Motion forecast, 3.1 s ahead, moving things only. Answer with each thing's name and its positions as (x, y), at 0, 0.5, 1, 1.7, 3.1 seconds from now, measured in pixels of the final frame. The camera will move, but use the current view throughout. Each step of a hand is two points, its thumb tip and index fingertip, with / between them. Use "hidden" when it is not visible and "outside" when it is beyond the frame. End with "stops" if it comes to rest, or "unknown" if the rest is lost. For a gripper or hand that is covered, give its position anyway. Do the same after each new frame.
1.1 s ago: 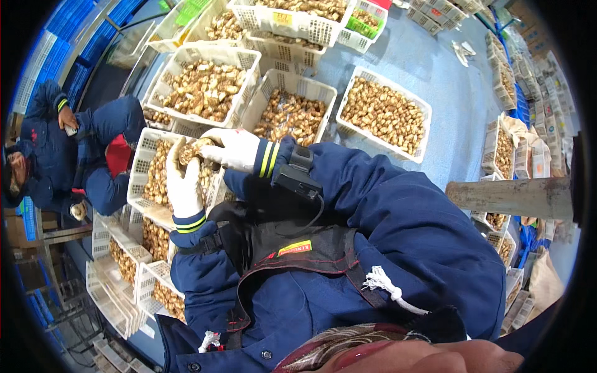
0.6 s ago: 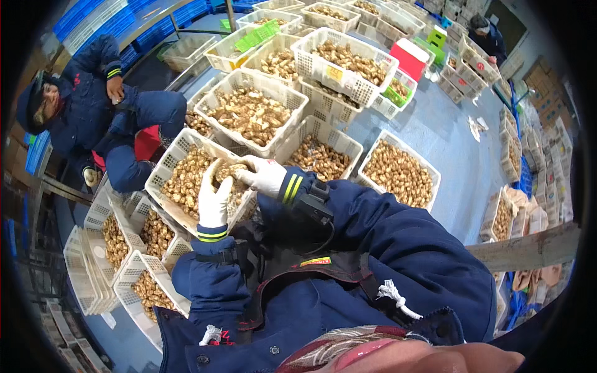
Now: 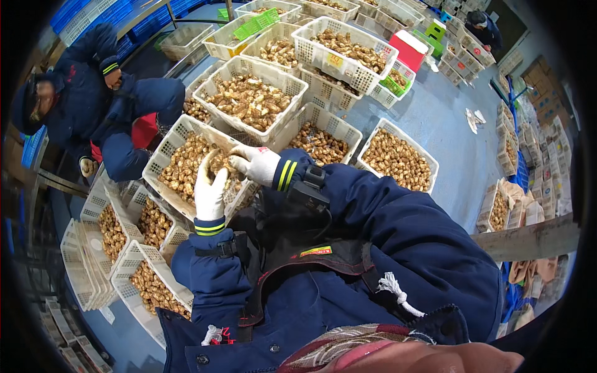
tan-brown plant bulb: (221, 164) (218, 172) (199, 196) (200, 194) hidden
left hand: (223, 166)/(214, 149) (211, 175)/(211, 159) (192, 206)/(180, 185) (189, 211)/(176, 195) (147, 212)/(148, 201)
right hand: (230, 163)/(229, 152) (227, 158)/(220, 165) (207, 180)/(202, 194) (203, 192)/(199, 189) (206, 184)/(194, 184)

